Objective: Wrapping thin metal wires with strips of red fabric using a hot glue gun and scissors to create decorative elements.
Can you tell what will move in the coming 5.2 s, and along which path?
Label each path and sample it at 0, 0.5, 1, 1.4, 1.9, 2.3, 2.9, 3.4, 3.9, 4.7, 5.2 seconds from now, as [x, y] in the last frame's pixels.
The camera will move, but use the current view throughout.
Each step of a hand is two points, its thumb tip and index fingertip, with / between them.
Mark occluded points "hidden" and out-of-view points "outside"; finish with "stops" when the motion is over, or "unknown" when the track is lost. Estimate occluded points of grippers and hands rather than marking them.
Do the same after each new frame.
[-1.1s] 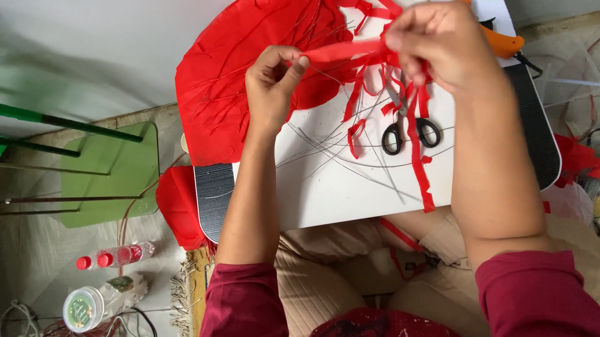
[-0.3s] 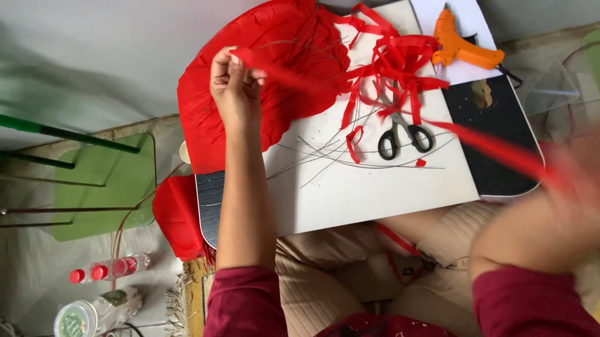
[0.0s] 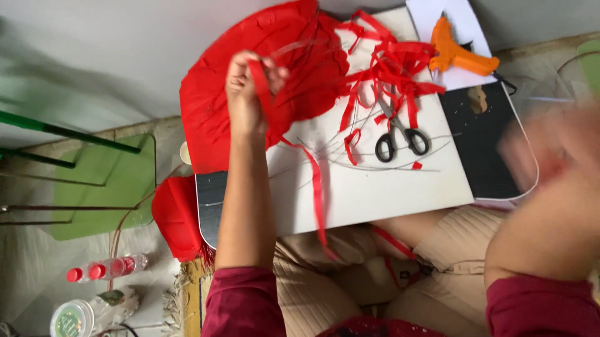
long red fabric strip: [307, 154] [322, 160] [327, 157] [327, 159] [330, 159] [332, 160] [331, 160] [328, 162] [330, 160] [326, 156] [329, 155]
thin metal wire: [292, 46] [336, 71] [338, 76] [329, 79] [338, 83] [337, 91] [334, 78] [324, 66] [318, 58] [320, 65] [318, 73]
orange hot glue gun: [454, 53] [454, 53] [454, 53] [454, 53] [454, 53] [454, 53] [454, 53] [454, 53] [456, 51] [369, 51] [368, 64]
left hand: [259, 64]/[255, 57] [312, 81]/[315, 70] [309, 78]/[314, 78] [306, 76]/[310, 77] [328, 87]/[330, 78] [323, 94]/[334, 93] [313, 84]/[318, 84] [289, 78]/[293, 74] [286, 74]/[289, 73] [301, 77]/[302, 72] [305, 81]/[305, 79]
right hand: [484, 79]/[480, 38] [351, 64]/[353, 70] [353, 76]/[358, 73] [349, 76]/[344, 75] [353, 80]/[348, 81] [367, 84]/[347, 85] [362, 70]/[354, 76] [405, 44]/[413, 15] [467, 75]/[471, 44] [390, 83]/[372, 68] [375, 95]/[375, 84]

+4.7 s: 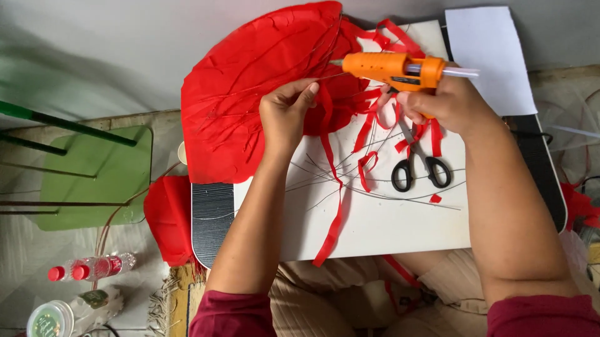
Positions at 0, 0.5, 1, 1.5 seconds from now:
orange hot glue gun: [398, 70] [392, 81] stops
right hand: [413, 102]/[393, 83] [393, 112]/[393, 99] [389, 112]/[393, 97] [385, 113]/[397, 108]

